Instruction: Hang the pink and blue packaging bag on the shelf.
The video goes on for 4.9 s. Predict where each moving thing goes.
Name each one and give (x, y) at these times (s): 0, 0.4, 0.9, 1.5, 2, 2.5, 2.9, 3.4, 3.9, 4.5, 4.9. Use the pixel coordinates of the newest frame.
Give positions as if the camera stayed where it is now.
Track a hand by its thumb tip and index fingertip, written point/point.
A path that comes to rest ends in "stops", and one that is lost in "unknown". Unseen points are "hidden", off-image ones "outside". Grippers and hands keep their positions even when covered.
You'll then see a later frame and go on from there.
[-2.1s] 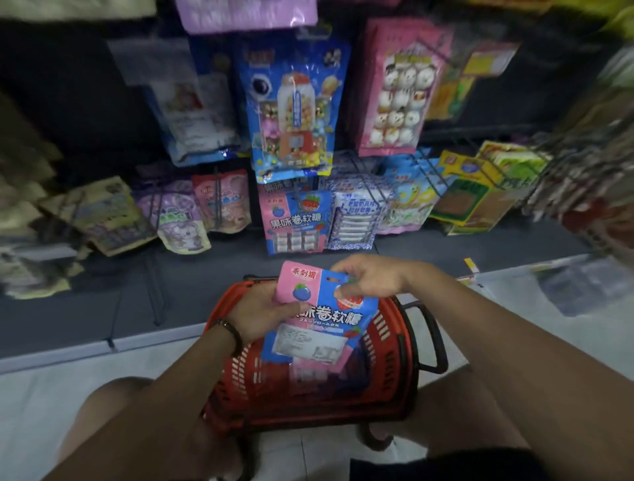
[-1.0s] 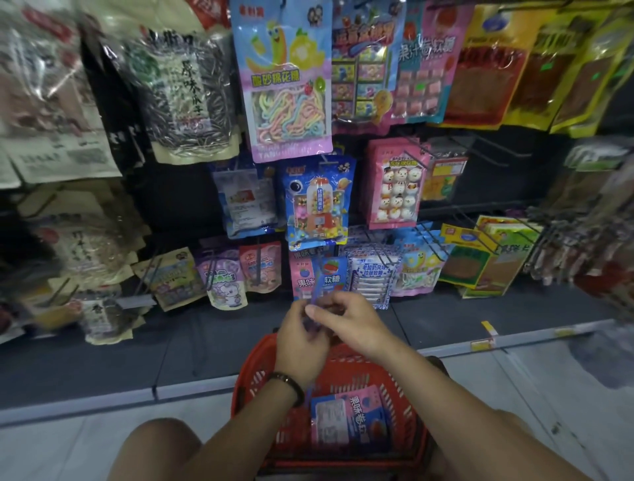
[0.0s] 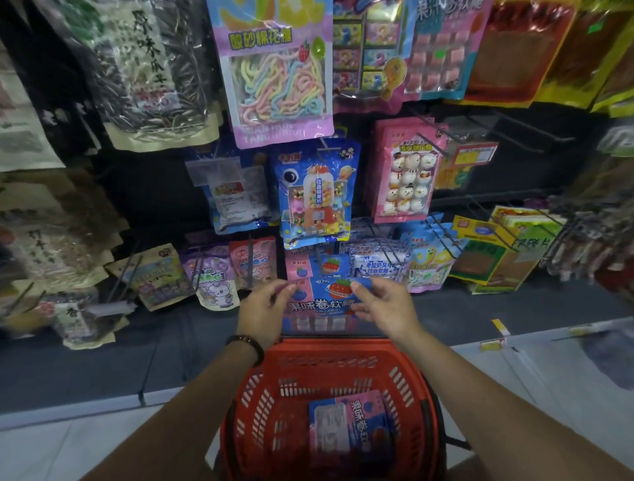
pink and blue candy bag: (321, 304) (321, 292) (319, 283) stops
pink and blue candy bag: (349, 428) (349, 428) (349, 428) (349, 428) (349, 428) (350, 424) (344, 426) (344, 404) (336, 363) (335, 344) (318, 336)
left hand: (292, 285)/(300, 288) (297, 289)/(305, 294) (298, 274)/(304, 279) (298, 264)/(303, 272) (311, 341)/(310, 345) (328, 371)/(325, 374) (323, 370)/(319, 372) (312, 385)/(310, 366) (309, 347)/(301, 350) (320, 343)/(282, 324) (311, 327)/(318, 327)
right hand: (353, 284)/(351, 288) (344, 281)/(346, 295) (339, 266)/(345, 281) (339, 259)/(346, 270) (368, 369)/(366, 374) (369, 428)/(386, 417) (366, 422)/(372, 420) (358, 400)/(345, 391) (350, 318)/(358, 319) (356, 329)/(355, 321) (334, 326)/(330, 323)

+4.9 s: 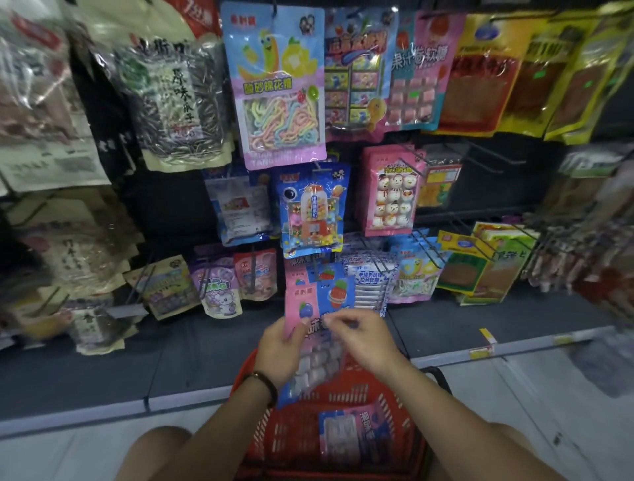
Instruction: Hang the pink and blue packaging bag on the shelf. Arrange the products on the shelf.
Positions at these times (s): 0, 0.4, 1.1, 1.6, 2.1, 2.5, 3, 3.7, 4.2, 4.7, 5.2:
pink and blue candy bag: (313, 332) (322, 326) (320, 289) (318, 273) (315, 276) stops
pink and blue candy bag: (354, 434) (354, 434) (354, 434) (354, 434) (354, 434) (354, 434) (351, 436) (345, 440) (338, 393) (319, 353) (321, 334)
left hand: (306, 320)/(312, 320) (301, 310)/(305, 303) (301, 301)/(305, 299) (303, 280)/(308, 285) (301, 273)/(297, 287) (309, 328)/(305, 334) (319, 368)/(317, 368) (310, 371)/(308, 369) (326, 375)/(321, 363) (299, 359)/(300, 355) (303, 344)/(303, 341)
right hand: (326, 319)/(323, 317) (355, 293)/(355, 299) (336, 286)/(336, 294) (333, 276)/(334, 285) (332, 271)/(336, 281) (351, 340)/(352, 342) (357, 419)/(357, 416) (346, 413)/(346, 410) (336, 352)/(333, 349) (362, 325)/(375, 324) (347, 324)/(341, 329)

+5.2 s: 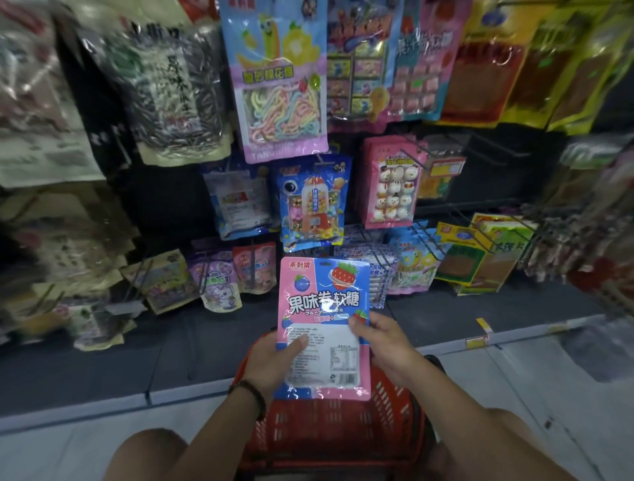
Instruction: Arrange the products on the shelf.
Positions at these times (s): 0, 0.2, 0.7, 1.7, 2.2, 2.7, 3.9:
pink and blue candy bag: (323, 327) (327, 322) (318, 319) (322, 289) (317, 281) (318, 276) (315, 284)
left hand: (306, 339)/(307, 336) (314, 326)/(278, 317) (305, 311)/(307, 309) (301, 287)/(304, 290) (299, 278)/(303, 284) (301, 275)/(305, 284) (318, 314)/(297, 286)
right hand: (350, 319)/(344, 324) (347, 318)/(345, 316) (345, 313)/(348, 297) (344, 287)/(348, 289) (339, 277)/(349, 281) (341, 271)/(347, 274) (325, 306)/(330, 286)

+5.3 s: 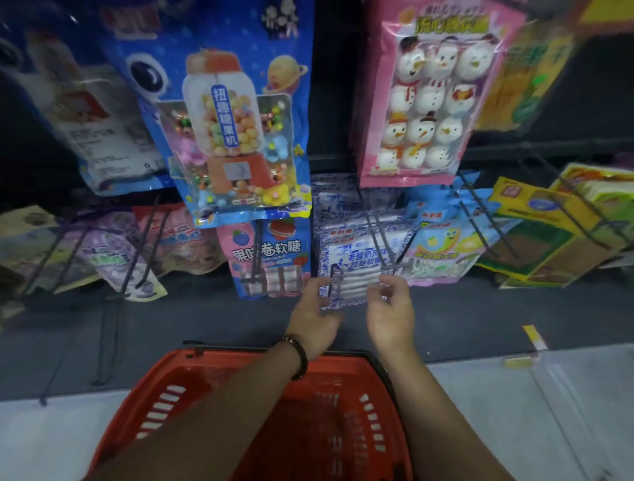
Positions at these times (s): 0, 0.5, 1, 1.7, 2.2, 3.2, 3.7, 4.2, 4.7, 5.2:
white and blue yogurt candy bag: (359, 260) (374, 238) (369, 229) (283, 281) (283, 281) (283, 281) (283, 281) (283, 281) hidden hidden
blue gumball machine candy bag: (222, 107) (222, 107) (222, 107) (222, 107) (243, 115) (228, 112) (248, 150) stops
left hand: (337, 317)/(340, 283) (369, 290)/(362, 240) (355, 273)/(342, 226) (246, 322)/(269, 290) (194, 218)/(217, 137) outside/(6, 41) unknown
right hand: (371, 285)/(376, 277) (374, 256)/(385, 232) (370, 254)/(374, 230) (311, 305)/(298, 255) (295, 231)/(252, 138) (199, 182)/(108, 24) unknown

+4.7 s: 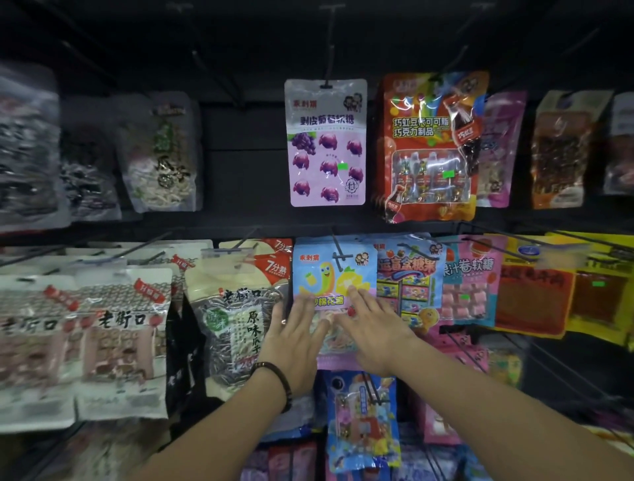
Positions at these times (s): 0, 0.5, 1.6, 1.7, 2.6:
beige and clear sunflower seed bag: (238, 322) (241, 322) (249, 299) (247, 301) (240, 297)
white and brown seed bag: (124, 343) (124, 343) (124, 343) (126, 338) (144, 325)
left hand: (312, 354)/(326, 308) (221, 416)/(230, 333) (216, 360)/(224, 332) (187, 367)/(187, 354) (138, 387)/(134, 298)
right hand: (362, 346)/(336, 308) (283, 385)/(250, 332) (241, 364)/(228, 314) (218, 371)/(206, 322) (124, 369)/(158, 289)

